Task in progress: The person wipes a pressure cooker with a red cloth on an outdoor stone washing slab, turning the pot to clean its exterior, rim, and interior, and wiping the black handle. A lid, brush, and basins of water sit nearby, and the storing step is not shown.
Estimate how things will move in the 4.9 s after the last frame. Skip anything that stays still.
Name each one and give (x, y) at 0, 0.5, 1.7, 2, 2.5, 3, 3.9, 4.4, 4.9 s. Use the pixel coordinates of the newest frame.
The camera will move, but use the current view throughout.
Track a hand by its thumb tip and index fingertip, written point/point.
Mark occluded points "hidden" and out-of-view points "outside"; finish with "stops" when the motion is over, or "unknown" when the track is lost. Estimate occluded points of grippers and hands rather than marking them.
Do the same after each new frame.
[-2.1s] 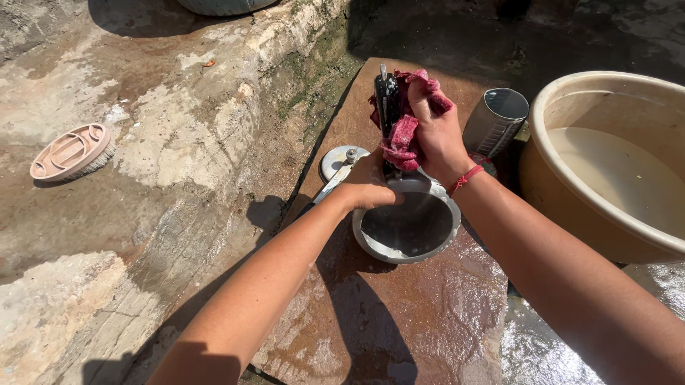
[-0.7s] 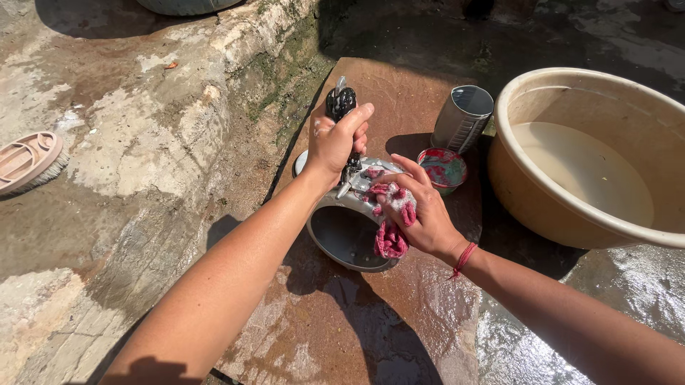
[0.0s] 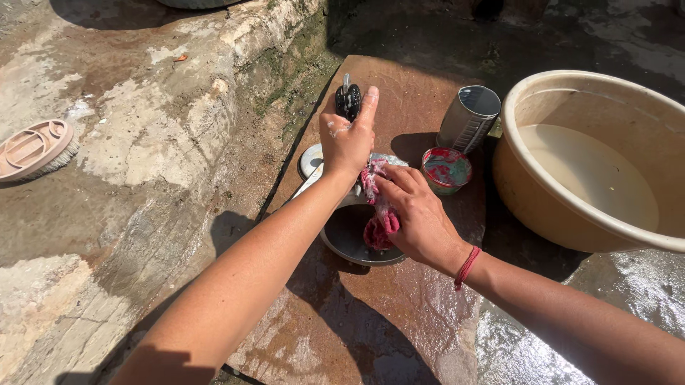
steel pressure cooker with black handle: (361, 217) (352, 216) (368, 212) (366, 214) (367, 201) (366, 205) (356, 203) (351, 203) (350, 203)
red cloth: (378, 209) (377, 220) (412, 217) (402, 232) (406, 210) (405, 190) (397, 225) (391, 242) (391, 242)
left hand: (376, 92)/(371, 122) (373, 116)/(365, 121) (414, 107)/(389, 112) (419, 109)/(406, 103) (373, 113)/(367, 106) (357, 109)/(358, 114) (345, 101)/(346, 106) (349, 105)/(349, 106) (342, 104)/(344, 106)
right hand: (389, 219)/(381, 178) (369, 213)/(373, 179) (417, 200)/(400, 172) (410, 226)/(394, 195) (426, 181)/(430, 169) (411, 174)/(402, 147) (393, 215)/(378, 193) (379, 216)/(375, 198) (378, 198)/(373, 184)

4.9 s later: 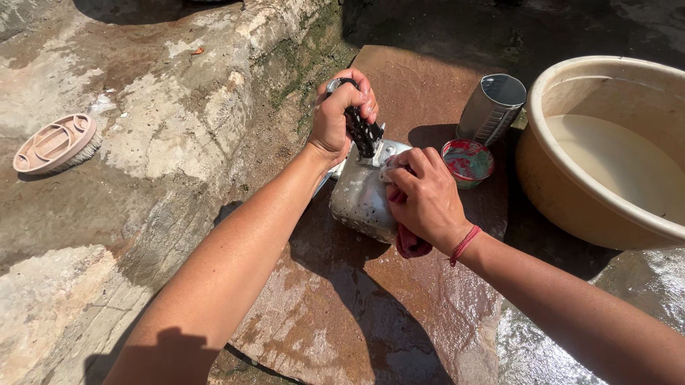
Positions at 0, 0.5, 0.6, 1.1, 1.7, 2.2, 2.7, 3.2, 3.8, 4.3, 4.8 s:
steel pressure cooker with black handle: (367, 196) (372, 198) (371, 199) (372, 212) (375, 215) (376, 215) (381, 220) stops
red cloth: (409, 235) (415, 214) (413, 197) (414, 189) (414, 157) (411, 147) (397, 165) (397, 152) (420, 159) (413, 161) (410, 160)
left hand: (360, 93)/(361, 95) (355, 94)/(360, 93) (356, 93)/(362, 94) (366, 92)/(369, 108) (359, 101)/(368, 107) (357, 104)/(362, 107) (370, 108)/(371, 106) (365, 102)/(362, 106) (372, 106)/(368, 107) stops
right hand: (396, 191)/(390, 176) (411, 182)/(396, 158) (411, 154)/(410, 139) (398, 171)/(388, 153) (436, 112)/(416, 123) (412, 130)/(406, 129) (403, 161)/(399, 133) (398, 145)/(405, 127) (411, 148)/(405, 141) (407, 158)/(402, 138) (404, 159)/(403, 140)

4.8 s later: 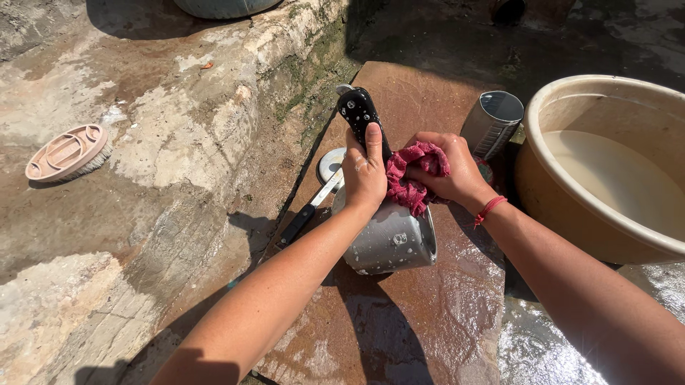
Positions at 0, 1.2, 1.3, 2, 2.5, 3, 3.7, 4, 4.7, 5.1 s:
steel pressure cooker with black handle: (387, 231) (366, 217) (371, 214) (381, 225) (386, 237) (391, 220) (405, 215) (401, 213) (395, 212) (389, 213)
red cloth: (413, 174) (392, 227) (399, 267) (415, 272) (397, 280) (414, 247) (410, 271) (403, 255) (396, 247) (378, 223)
left hand: (374, 126)/(368, 126) (351, 119)/(348, 120) (345, 121)/(342, 125) (392, 150)/(378, 135) (410, 160)/(406, 146) (404, 148)/(399, 144) (402, 142)/(391, 122) (391, 143)/(381, 123) (374, 142)/(361, 121) (373, 141)/(361, 122)
right hand: (407, 174)/(406, 155) (392, 233)/(400, 209) (399, 273)/(399, 245) (420, 275)/(401, 255) (416, 295)/(390, 261) (421, 233)/(401, 210) (380, 222)/(378, 222) (388, 226)/(386, 226) (409, 265)/(410, 271) (399, 194)/(394, 188)

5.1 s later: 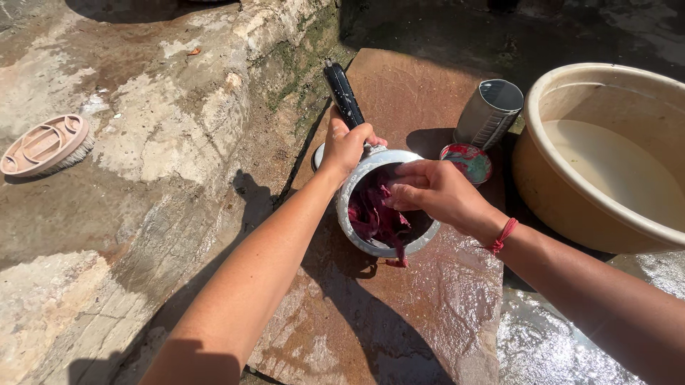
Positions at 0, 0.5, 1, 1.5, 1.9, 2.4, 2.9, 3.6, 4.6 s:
steel pressure cooker with black handle: (387, 203) (393, 201) (401, 209) (409, 209) (405, 208) (398, 209) stops
red cloth: (378, 214) (367, 220) (369, 219) (387, 226) (385, 193) (368, 202) (360, 210) (378, 222) (373, 214)
left hand: (371, 129)/(358, 110) (369, 133)/(354, 110) (386, 134)/(375, 117) (392, 134)/(377, 115) (386, 131)/(371, 113) (382, 133)/(371, 112) (380, 131)/(369, 110) (385, 131)/(374, 105) (387, 130)/(377, 108)
right hand: (399, 184)/(393, 178) (356, 206)/(355, 196) (370, 207)/(375, 202) (386, 225)/(385, 201) (375, 195)/(380, 199) (381, 211)/(377, 207) (373, 219)/(363, 209) (402, 218)/(397, 220) (391, 204)/(375, 194)

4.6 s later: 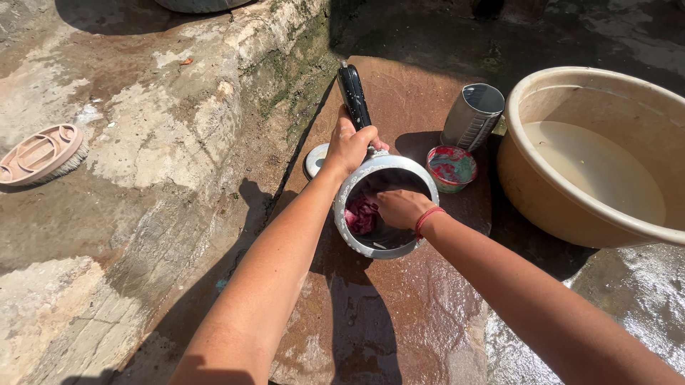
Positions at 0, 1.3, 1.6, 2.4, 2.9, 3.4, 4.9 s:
steel pressure cooker with black handle: (385, 205) (384, 207) (384, 208) (387, 213) (387, 213) (386, 216) (388, 220)
red cloth: (362, 215) (365, 196) (352, 222) (385, 191) (364, 204) (356, 233) (359, 214)
left hand: (372, 133)/(362, 113) (372, 135)/(363, 112) (371, 135)/(361, 115) (379, 141)/(372, 121) (375, 143)/(366, 121) (372, 143)/(365, 124) (382, 149)/(376, 126)
right hand: (380, 205)/(364, 196) (377, 199)/(375, 197) (369, 225)/(364, 220) (379, 210)/(375, 196) (367, 209)/(361, 206) (347, 219)/(353, 226) (385, 191)/(374, 178)

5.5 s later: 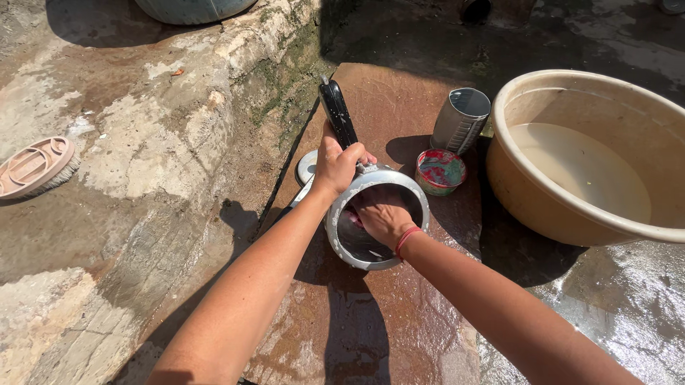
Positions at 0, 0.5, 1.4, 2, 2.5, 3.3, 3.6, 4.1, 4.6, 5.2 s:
steel pressure cooker with black handle: (377, 218) (382, 222) (383, 223) (381, 223) (388, 226) (378, 216) (377, 209) (376, 204) (384, 208) (340, 205)
red cloth: (355, 216) (351, 231) (373, 227) (358, 226) (359, 252) (352, 230) (383, 252) (389, 248) (402, 226) (339, 238)
left hand: (360, 148)/(351, 127) (365, 151)/(356, 134) (368, 151)/(359, 135) (366, 151)/(356, 134) (382, 155)/(374, 139) (351, 148)/(340, 127) (345, 143)/(332, 127) (342, 141)/(320, 129) (381, 172)/(347, 143) (316, 162)/(327, 154)
right hand: (365, 219)/(365, 218) (344, 217)/(350, 231) (378, 238)/(366, 234) (368, 238)/(352, 232) (358, 244)/(361, 244) (345, 212)/(337, 222) (381, 285)/(367, 249) (391, 256)/(373, 241) (417, 245)/(403, 240) (341, 251)/(331, 229)

